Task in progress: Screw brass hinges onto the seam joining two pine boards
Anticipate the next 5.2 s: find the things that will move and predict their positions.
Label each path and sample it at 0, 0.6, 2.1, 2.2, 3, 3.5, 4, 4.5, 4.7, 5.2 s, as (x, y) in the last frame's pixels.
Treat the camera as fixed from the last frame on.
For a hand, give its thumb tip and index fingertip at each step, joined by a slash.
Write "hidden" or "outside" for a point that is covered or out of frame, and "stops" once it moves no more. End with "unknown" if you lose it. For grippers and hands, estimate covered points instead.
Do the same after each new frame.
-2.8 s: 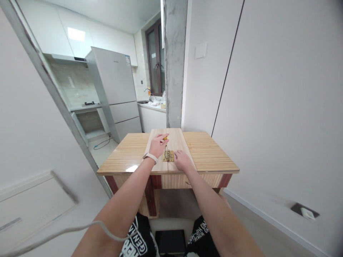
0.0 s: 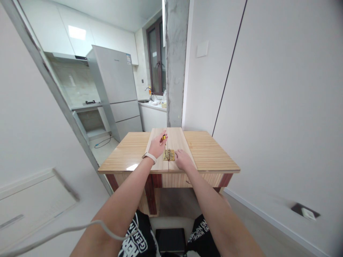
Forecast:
left hand: (166, 140)/(166, 131) (164, 141)/(168, 131) (168, 142)/(167, 135) (168, 142)/(167, 135) (165, 141)/(168, 134) (166, 141)/(169, 133) (168, 142)/(172, 134) (169, 142)/(172, 137) (167, 142)/(172, 135) (167, 142)/(169, 137)

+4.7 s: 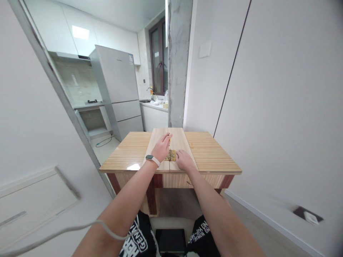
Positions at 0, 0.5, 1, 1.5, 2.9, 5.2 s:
yellow and black screwdriver: (169, 140) (166, 142) (162, 136) (149, 157) (158, 147) (172, 142)
left hand: (169, 142)/(174, 135) (169, 142)/(170, 137) (164, 137)/(165, 130) (167, 156)/(169, 156) (160, 148)/(158, 147) (174, 134)/(173, 139)

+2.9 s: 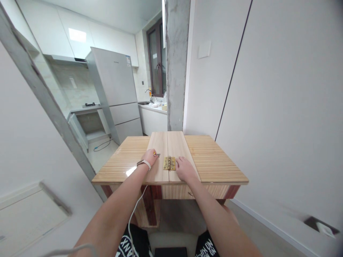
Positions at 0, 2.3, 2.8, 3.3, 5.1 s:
yellow and black screwdriver: (155, 155) (170, 152) (170, 152) hidden hidden
left hand: (158, 156)/(156, 155) (173, 143)/(171, 148) (172, 143)/(171, 148) unknown

